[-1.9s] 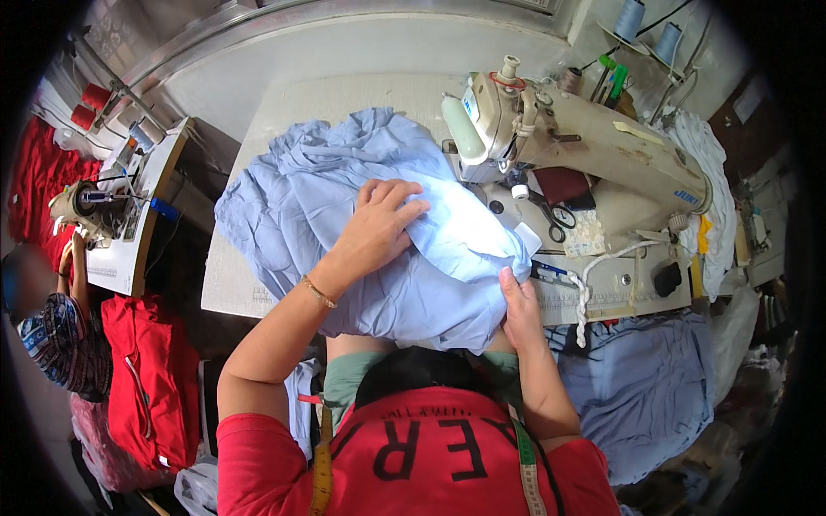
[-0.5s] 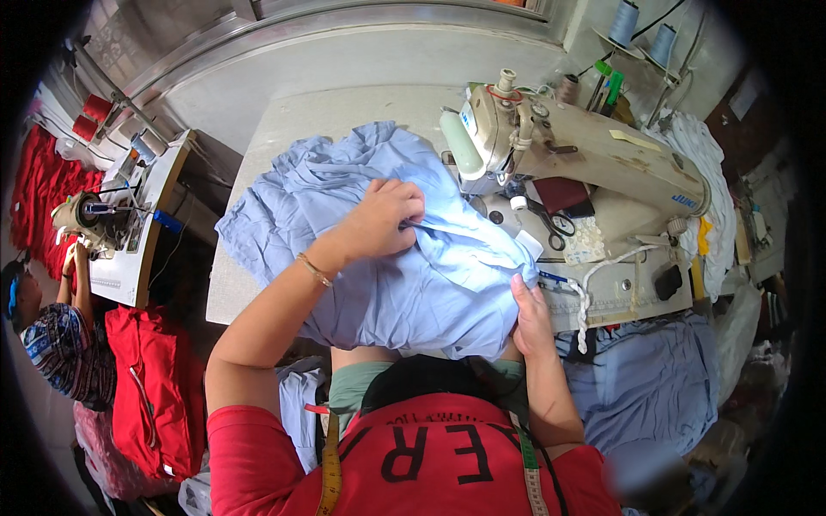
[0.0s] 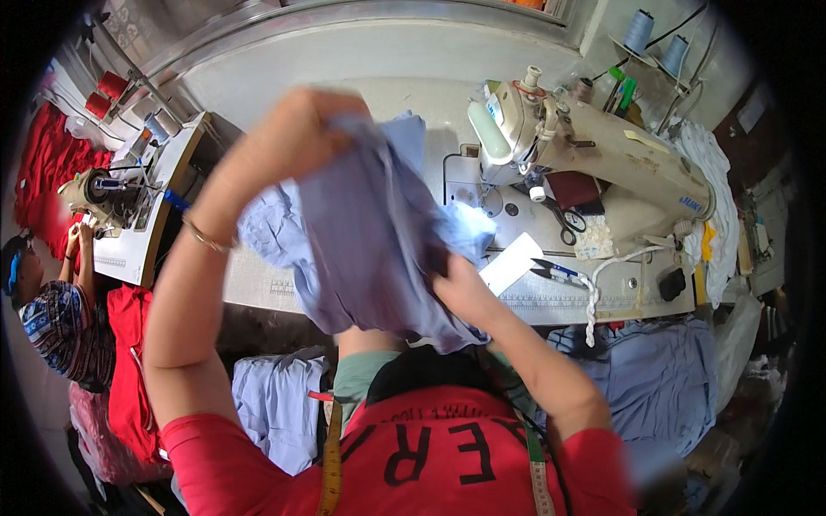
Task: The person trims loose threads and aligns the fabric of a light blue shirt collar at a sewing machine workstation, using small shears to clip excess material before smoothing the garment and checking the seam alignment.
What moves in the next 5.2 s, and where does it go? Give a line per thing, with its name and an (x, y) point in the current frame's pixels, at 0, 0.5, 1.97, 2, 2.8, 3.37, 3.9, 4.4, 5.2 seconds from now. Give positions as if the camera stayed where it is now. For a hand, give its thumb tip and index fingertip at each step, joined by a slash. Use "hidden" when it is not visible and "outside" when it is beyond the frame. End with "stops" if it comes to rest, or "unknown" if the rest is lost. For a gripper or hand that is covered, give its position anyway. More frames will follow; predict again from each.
light blue shirt: (361, 226) (258, 133) (344, 212) (344, 212) (352, 214) (351, 215) (350, 215) stops
small black and blue thread snips: (554, 271) (554, 271) (554, 271) (554, 271) (548, 269) (498, 278) (494, 275) (494, 276) (483, 273)
left hand: (338, 141)/(359, 116) outside (440, 263)/(442, 261) (441, 266)/(443, 264) (452, 264)/(457, 263) (456, 260)/(464, 264) (461, 263)/(472, 260) (462, 263)/(472, 263) (455, 260)/(459, 262)
right hand: (427, 279)/(419, 246) (326, 36)/(316, 14) (460, 247)/(451, 249) (460, 244)/(451, 248) (551, 278)/(547, 259) (494, 288)/(493, 272) (489, 287)/(492, 268) (490, 286)/(494, 267) (479, 281)/(483, 263)

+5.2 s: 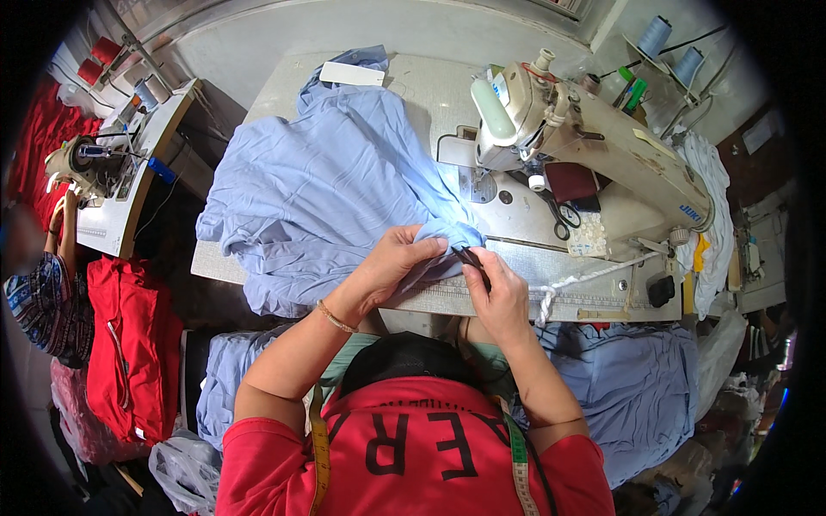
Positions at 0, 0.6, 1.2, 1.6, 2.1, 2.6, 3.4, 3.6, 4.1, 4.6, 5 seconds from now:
small black and blue thread snips: (472, 261) (475, 255) (480, 257) (479, 256) (474, 255) (477, 251) (531, 242) stops
left hand: (443, 244)/(448, 246) (443, 246)/(450, 245) (439, 241)/(447, 245) (443, 239)/(448, 244) (444, 240)/(449, 242) (443, 241)/(451, 242) (446, 249)/(448, 257) (445, 249)/(447, 261) (440, 251)/(441, 256) (430, 266)/(424, 263) (435, 316)/(434, 302)
right hand: (467, 269)/(473, 250) (467, 263)/(474, 249) (472, 266)/(479, 251) (472, 265)/(480, 250) (470, 265)/(479, 249) (472, 257)/(469, 250) (460, 260)/(460, 251) (471, 258)/(471, 253) (457, 271)/(457, 267) (440, 263)/(433, 230) (458, 259)/(453, 247)

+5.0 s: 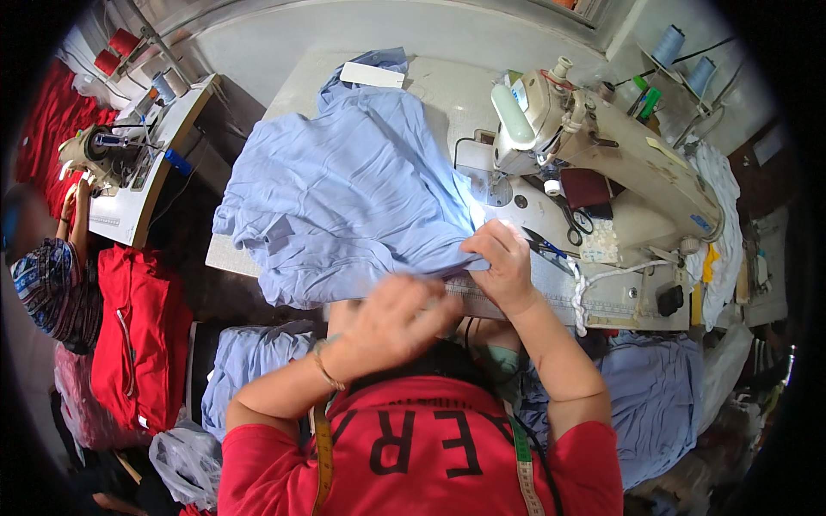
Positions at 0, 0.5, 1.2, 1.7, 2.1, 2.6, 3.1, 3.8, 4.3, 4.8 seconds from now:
left hand: (448, 315)/(447, 301) (436, 239)/(444, 251) (444, 250)/(447, 243) (443, 256)/(448, 248) (443, 258)/(443, 255) (440, 258)/(442, 248) (432, 257)/(430, 257) (432, 259)/(418, 273) (424, 244)/(411, 250) (394, 244)/(402, 237)
right hand: (471, 260)/(467, 247) (467, 267)/(464, 265) (468, 269)/(464, 263) (466, 256)/(469, 253) (463, 257)/(469, 251) (463, 256)/(467, 250) (457, 262)/(459, 260) (460, 252)/(456, 260) (453, 276)/(448, 282) (513, 240)/(511, 228)

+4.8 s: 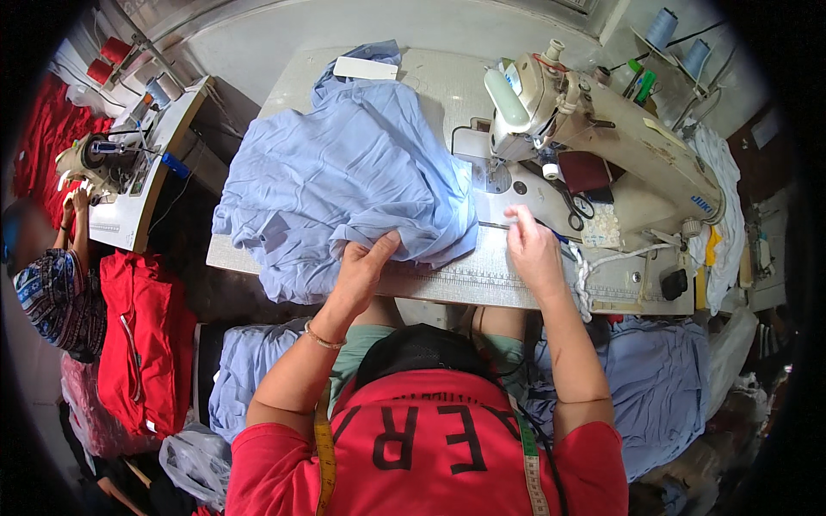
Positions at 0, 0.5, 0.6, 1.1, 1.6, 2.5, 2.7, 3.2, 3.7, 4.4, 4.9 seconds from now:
left hand: (393, 236)/(402, 229) (387, 221)/(407, 231) (396, 227)/(409, 237) (417, 236)/(417, 239) (411, 238)/(417, 236) (425, 251)/(430, 244) (425, 246)/(432, 241) (426, 251)/(438, 243) (427, 248)/(438, 242) (423, 242)/(432, 238) (414, 240)/(422, 235)
right hand: (514, 228)/(511, 216) (440, 253)/(445, 230) (445, 248)/(447, 228) (442, 251)/(439, 232) (446, 235)/(446, 227) (452, 250)/(437, 209) (450, 250)/(436, 206) (454, 248)/(437, 210) (451, 258)/(453, 251) (457, 265)/(458, 260) (455, 244)/(456, 211)

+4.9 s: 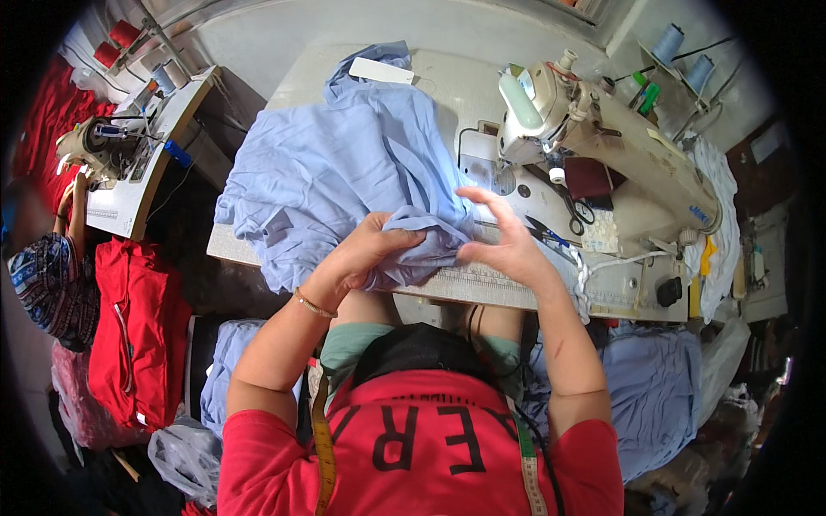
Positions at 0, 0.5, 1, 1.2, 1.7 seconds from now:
left hand: (423, 237)/(430, 232) (396, 197)/(397, 183) (435, 235)/(447, 245) (438, 235)/(439, 230) (444, 247)/(443, 240)
right hand: (462, 243)/(464, 210) (450, 232)/(449, 235) (458, 264)/(449, 251) (458, 268)/(454, 259) (455, 245)/(457, 234)

